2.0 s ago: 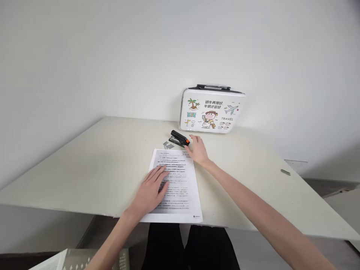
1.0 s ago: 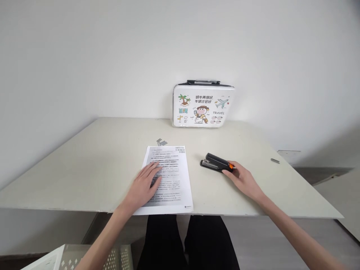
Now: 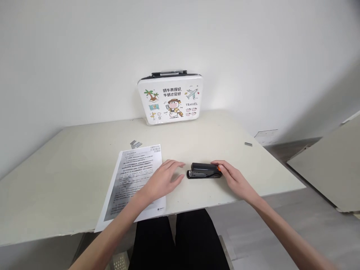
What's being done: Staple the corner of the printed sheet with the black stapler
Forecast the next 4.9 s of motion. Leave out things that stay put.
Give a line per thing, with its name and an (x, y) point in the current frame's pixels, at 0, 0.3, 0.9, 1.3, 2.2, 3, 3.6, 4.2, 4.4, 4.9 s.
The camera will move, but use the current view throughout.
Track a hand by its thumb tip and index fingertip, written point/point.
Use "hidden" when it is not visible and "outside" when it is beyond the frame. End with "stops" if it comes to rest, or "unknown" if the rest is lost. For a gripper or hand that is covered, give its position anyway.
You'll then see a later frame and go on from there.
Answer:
strip of metal staples: (133, 146) (133, 146) (133, 146) (133, 146) hidden (147, 184) (150, 189) (156, 186) (167, 182) (176, 180)
left hand: (183, 175)/(186, 168) (191, 183)/(195, 174) (190, 183)/(186, 181) (162, 171)/(161, 165) (131, 147)/(128, 147) (142, 185)/(143, 186) (145, 181)/(141, 190) (155, 187)/(157, 187) (164, 186)/(168, 182) (178, 182)/(182, 181)
right hand: (221, 165)/(212, 164) (220, 165)/(212, 165) (210, 177)/(209, 170) stops

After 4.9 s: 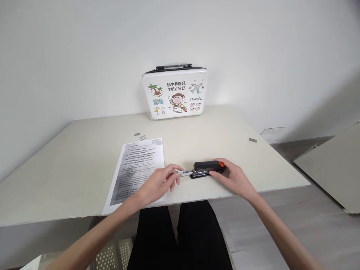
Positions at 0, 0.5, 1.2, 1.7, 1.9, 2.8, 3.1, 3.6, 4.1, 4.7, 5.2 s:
printed paper sheet: (138, 173) (138, 173) (138, 173) (138, 173) (138, 173) (138, 173) (138, 173) (137, 176) (143, 187) (145, 207) (155, 211)
left hand: (180, 173)/(184, 173) (178, 172)/(182, 170) (184, 172)/(185, 172) (186, 173)/(185, 173) (185, 174)/(185, 174) (193, 177)/(189, 176) (197, 175)/(188, 172) (142, 148)/(139, 145) (157, 149)/(153, 149) (172, 159)/(168, 162) (185, 162)/(178, 165)

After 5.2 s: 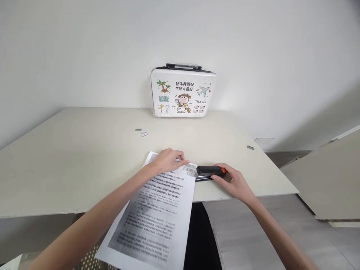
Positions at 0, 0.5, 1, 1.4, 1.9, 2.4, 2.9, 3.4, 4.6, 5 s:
black stapler with orange button: (210, 173) (211, 170) (202, 170) (200, 171) (198, 172) (222, 171) (201, 171) (221, 167) (239, 155) (238, 157)
printed paper sheet: (159, 209) (176, 216) (177, 215) (178, 215) (178, 215) (178, 216) (174, 213) (168, 201) (220, 152) (224, 152)
left hand: (189, 161)/(182, 164) (194, 162)/(187, 165) (193, 162)/(188, 166) (193, 163)/(189, 166) (192, 162)/(189, 165) (191, 163)/(188, 167) (186, 162)/(184, 166) (177, 161)/(178, 155) (217, 155)/(211, 142) (219, 153)/(214, 142)
right hand: (213, 175)/(213, 170) (216, 173)/(215, 165) (197, 154)/(193, 157) (194, 155)/(192, 162) (193, 157)/(192, 164) (194, 161)/(189, 156) (198, 159)/(193, 156) (221, 171)/(225, 167) (242, 160)/(244, 159) (241, 161)/(244, 159)

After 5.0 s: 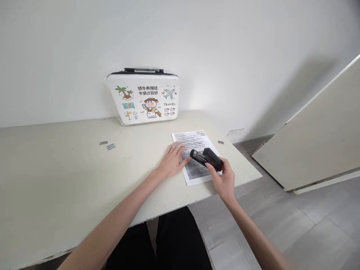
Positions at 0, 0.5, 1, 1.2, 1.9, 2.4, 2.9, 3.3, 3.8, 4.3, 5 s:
black stapler with orange button: (207, 159) (212, 157) (202, 160) (188, 167) (146, 174) (145, 174) (143, 175) (146, 183) (149, 190) (153, 183) (163, 168)
left hand: (190, 158)/(186, 147) (185, 181)/(188, 167) (140, 199)/(142, 175) (120, 204)/(120, 181) (116, 207)/(114, 184) (77, 198)/(81, 190) (80, 198)/(85, 193) (109, 178)/(123, 174) (122, 178)/(129, 172) (132, 180)/(137, 175) (133, 179)/(135, 162)
right hand: (209, 163)/(213, 160) (211, 162)/(216, 162) (202, 166)/(207, 162) (188, 172)/(192, 166) (142, 178)/(145, 172) (152, 165)/(149, 167) (142, 179)/(144, 173) (155, 189)/(143, 189) (157, 196)/(143, 203) (161, 190)/(147, 196) (165, 178)/(160, 175)

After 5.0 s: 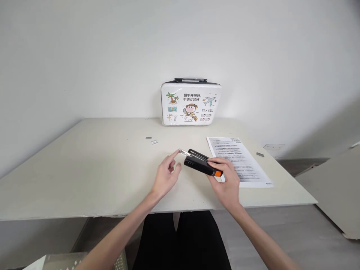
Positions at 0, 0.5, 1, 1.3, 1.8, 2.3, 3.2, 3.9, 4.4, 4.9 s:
black stapler with orange button: (202, 163) (178, 144) (161, 137) stops
printed paper sheet: (236, 160) (236, 160) (236, 160) (236, 160) (236, 160) (236, 160) (236, 160) (235, 160) (215, 176) (163, 186)
strip of metal staples: hidden hidden (152, 159) (179, 158) (222, 157) (263, 157) (263, 160) stops
left hand: (180, 165)/(181, 152) (149, 145)/(150, 145) (149, 146)/(153, 146) (176, 144)/(182, 144) (198, 161)/(197, 165) (144, 169)/(143, 171) (147, 173)/(147, 174) (146, 173)/(146, 174) (145, 174)/(146, 175) (145, 177)/(145, 170)
right hand: (210, 170)/(208, 165) (175, 146)/(180, 145) (160, 149)/(159, 141) (177, 161)/(174, 158) (244, 158)/(240, 155) (265, 163)/(266, 159) (259, 169)/(254, 166) (257, 171)/(248, 169) (240, 186)/(231, 183) (176, 199)/(175, 193)

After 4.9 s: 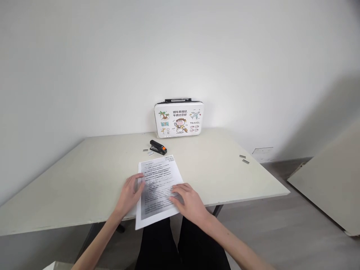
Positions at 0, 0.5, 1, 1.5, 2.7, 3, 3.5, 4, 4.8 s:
black stapler with orange button: (158, 148) (158, 148) (158, 148) (158, 148) (171, 150) (188, 159) (202, 171) stops
printed paper sheet: (159, 189) (152, 188) (150, 189) stops
left hand: (144, 182)/(144, 178) (146, 184)/(144, 176) (145, 186)/(144, 177) (139, 188)/(140, 177) (138, 189)/(140, 178) (138, 187)/(139, 178) (137, 183)/(139, 177) (181, 174)/(183, 172) (196, 172)/(193, 173)
right hand: (170, 199)/(169, 194) (167, 203)/(161, 197) (175, 215)/(163, 201) (174, 190)/(170, 187) (178, 154)/(178, 151) (197, 164)/(198, 162) (215, 170)/(210, 167) (214, 165)/(211, 170) (208, 174)/(208, 170)

